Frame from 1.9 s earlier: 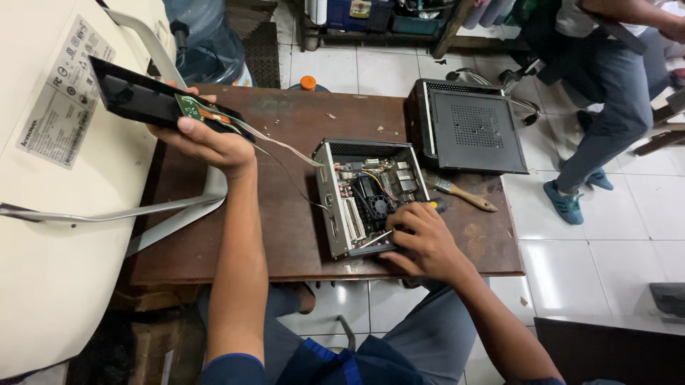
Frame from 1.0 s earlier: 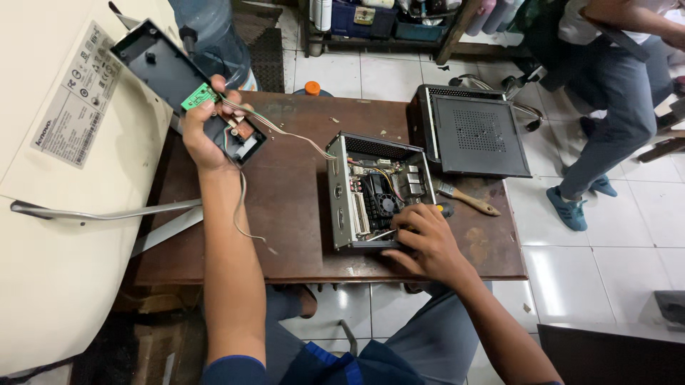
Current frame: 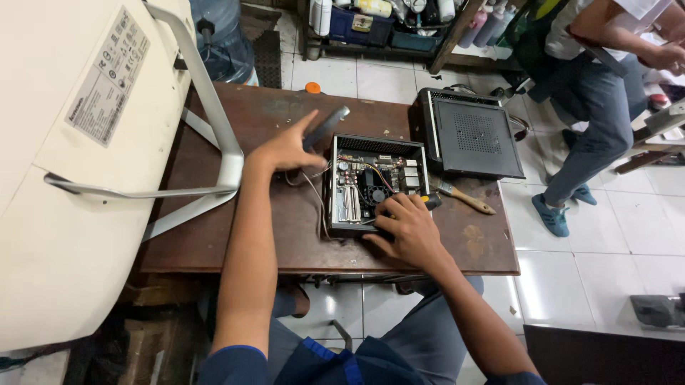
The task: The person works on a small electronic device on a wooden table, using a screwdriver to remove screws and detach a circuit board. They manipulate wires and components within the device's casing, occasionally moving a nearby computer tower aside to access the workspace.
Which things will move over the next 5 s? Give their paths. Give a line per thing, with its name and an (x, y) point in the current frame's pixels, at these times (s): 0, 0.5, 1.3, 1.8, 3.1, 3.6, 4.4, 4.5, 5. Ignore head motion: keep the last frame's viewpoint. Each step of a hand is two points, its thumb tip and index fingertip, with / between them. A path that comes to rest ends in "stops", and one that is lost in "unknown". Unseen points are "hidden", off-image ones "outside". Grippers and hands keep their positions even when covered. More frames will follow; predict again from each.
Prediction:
yellow and black screwdriver: (427, 200) (435, 192) (452, 186) (453, 179) (454, 178) (463, 181) (420, 199) stops
left hand: (326, 167)/(316, 110) (311, 152)/(309, 101) (329, 155)/(318, 114) (329, 160)/(330, 162) (317, 168)/(321, 164) (326, 159)/(328, 155) (317, 165)/(317, 159) (314, 163)/(319, 158) (313, 166)/(321, 165)
right hand: (365, 234)/(381, 227) (366, 233)/(382, 226) (367, 230)/(382, 225) (367, 228)/(382, 224) (368, 232)/(382, 226) (365, 230)/(380, 224) (353, 166)/(350, 159) (348, 192)/(349, 170) (353, 240)/(356, 222)

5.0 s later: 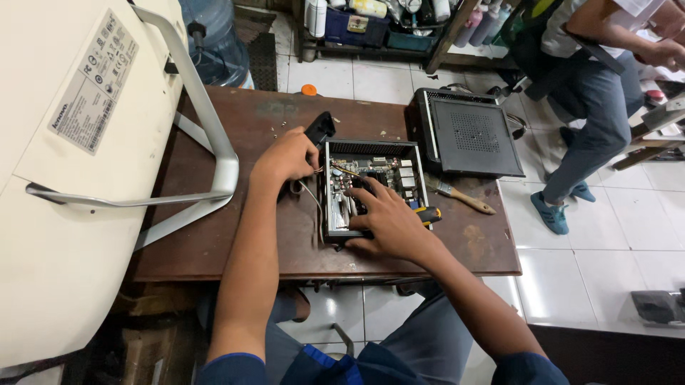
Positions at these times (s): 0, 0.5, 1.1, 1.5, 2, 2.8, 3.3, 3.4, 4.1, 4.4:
black plastic front panel with wires: (315, 137) (313, 139) (299, 156) (299, 152) (299, 148) (303, 152) (323, 160) (327, 167) (325, 177) (322, 179)
open mini computer case: (375, 191) (371, 194) (382, 193) (372, 187) (371, 192) (480, 102) (481, 110) (483, 109) (483, 116) (483, 116)
yellow and black screwdriver: (422, 215) (422, 215) (441, 223) (444, 232) (437, 218) (532, 134) (539, 138) (533, 135) (504, 127) (504, 127)
left hand: (309, 171)/(317, 170) (317, 174)/(320, 167) (300, 174)/(302, 174) (306, 169)/(306, 169) (307, 168)/(307, 165) (315, 172)/(312, 168) (330, 181)/(328, 175) (334, 181)/(333, 179) (338, 145)/(338, 137) (329, 136)/(329, 132)
right hand: (351, 247)/(354, 229) (351, 246)/(352, 231) (361, 244)/(368, 233) (348, 246)/(362, 234) (348, 249)/(357, 231) (443, 144)/(456, 129) (445, 151)/(457, 125) (433, 145)/(453, 116) (354, 151)/(339, 142) (334, 182)/(334, 157)

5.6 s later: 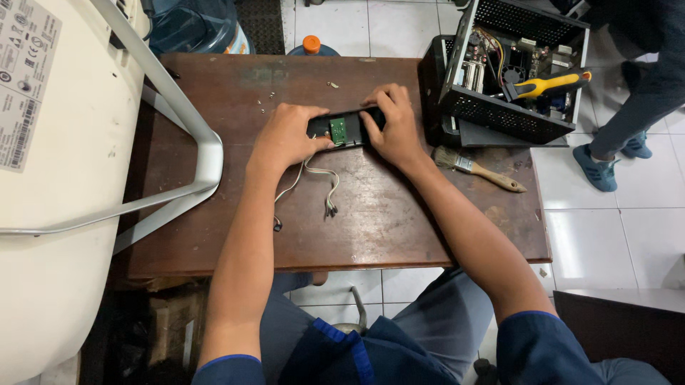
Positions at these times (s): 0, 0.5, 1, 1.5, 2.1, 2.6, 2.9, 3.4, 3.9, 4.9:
black plastic front panel with wires: (336, 132) (333, 149) (336, 156) (349, 154) (345, 154) (339, 155) stops
yellow and black screwdriver: (541, 86) (541, 86) (541, 86) (541, 82) (607, 25) (355, 84) (362, 84) (366, 89) (362, 94) (356, 94)
small green circuit board: (338, 132) (341, 149) (338, 154) (343, 149) (338, 148) (337, 156) stops
left hand: (327, 145)/(327, 114) (335, 161)/(331, 131) (296, 97)/(296, 92) (349, 161)/(354, 135) (347, 159)/(341, 135) (329, 153)/(338, 138) (323, 154)/(337, 136) (328, 157)/(335, 137) (329, 155)/(336, 138) (346, 139)/(349, 138)
right hand: (362, 113)/(365, 106) (342, 150)/(344, 136) (358, 136)/(360, 123) (552, 99)/(570, 63) (594, 35)/(620, 9) (332, 72)/(348, 74) (343, 71)/(358, 62) (350, 78)/(364, 64) (346, 83)/(359, 68) (327, 97)/(346, 59)

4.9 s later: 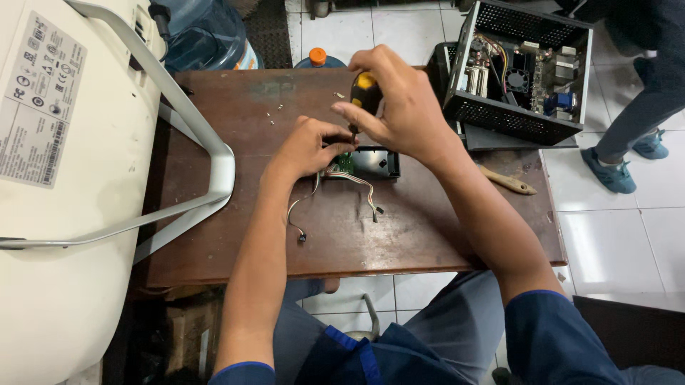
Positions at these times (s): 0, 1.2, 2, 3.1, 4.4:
yellow and black screwdriver: (363, 102) (358, 108) (355, 109) (335, 80) (331, 83)
left hand: (354, 146)/(357, 144) (360, 152)/(356, 147) (358, 157)/(350, 148) (358, 141)/(355, 126) (349, 140)/(348, 126)
right hand: (334, 106)/(351, 69) (345, 104)/(353, 84) (346, 97)/(359, 84) (353, 157)/(362, 152) (364, 143)/(358, 139)

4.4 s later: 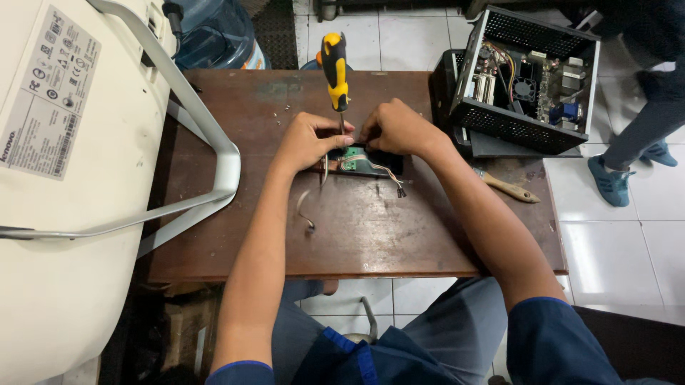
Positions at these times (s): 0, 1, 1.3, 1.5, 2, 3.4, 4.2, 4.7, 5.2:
black plastic front panel with wires: (351, 161) (356, 161) (357, 161) (358, 159) (356, 157) (367, 160) (364, 162) (368, 158) (363, 160)
yellow and black screwdriver: (337, 86) (337, 84) (338, 86) (353, 104) (353, 104) (351, 101) (354, 98) (337, 74) (328, 68)
left hand: (353, 142)/(353, 128) (352, 140)/(352, 125) (353, 142)/(352, 129) (355, 148)/(355, 136) (356, 152)/(346, 147) (351, 141)/(354, 131) (355, 147)/(348, 141) (350, 130)/(344, 116) (346, 123)/(342, 111)
right hand: (367, 145)/(362, 142) (368, 147)/(364, 144) (368, 148)/(363, 145) (372, 86)/(368, 98) (350, 117)/(331, 76) (379, 94)/(351, 72) (338, 106)/(356, 62) (355, 140)/(358, 139) (350, 156)/(354, 144)

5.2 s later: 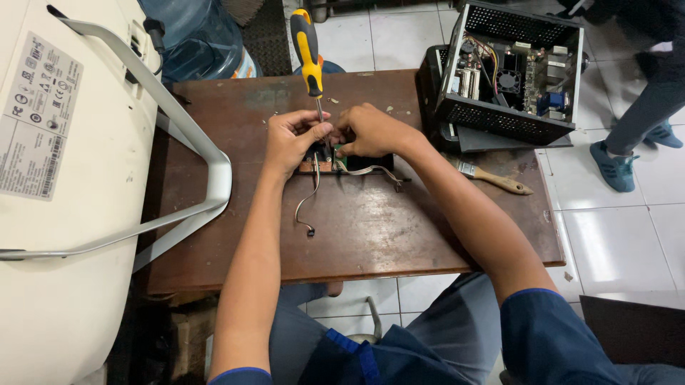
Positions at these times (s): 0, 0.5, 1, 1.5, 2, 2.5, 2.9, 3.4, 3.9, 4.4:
black plastic front panel with wires: (342, 160) (347, 162) (347, 162) (347, 162) (347, 162) (331, 146) (309, 153) (308, 151) (302, 155) (318, 153)
yellow and black screwdriver: (310, 71) (314, 72) (315, 75) (333, 79) (325, 76) (327, 78) (336, 84) (335, 81) (338, 87) (335, 103)
small green circuit board: (340, 156) (342, 138) (338, 124) (337, 119) (336, 120) (334, 122) (336, 123) (337, 119) (335, 133) (340, 144)
left hand: (333, 124)/(328, 112) (322, 121)/(326, 114) (333, 126)/(330, 118) (335, 127)/(334, 119) (331, 125)/(331, 119) (330, 127)/(331, 122) (333, 131)/(336, 126) (333, 132)/(334, 127) (338, 138)/(339, 135) (332, 146)/(334, 145)
right hand: (338, 157)/(343, 144) (346, 137)/(345, 131) (341, 124)/(340, 115) (339, 123)/(339, 113) (335, 124)/(337, 112) (335, 123)/(336, 113) (336, 127)/(331, 114) (342, 130)/(333, 112) (336, 132)/(334, 128) (348, 79)/(347, 76)

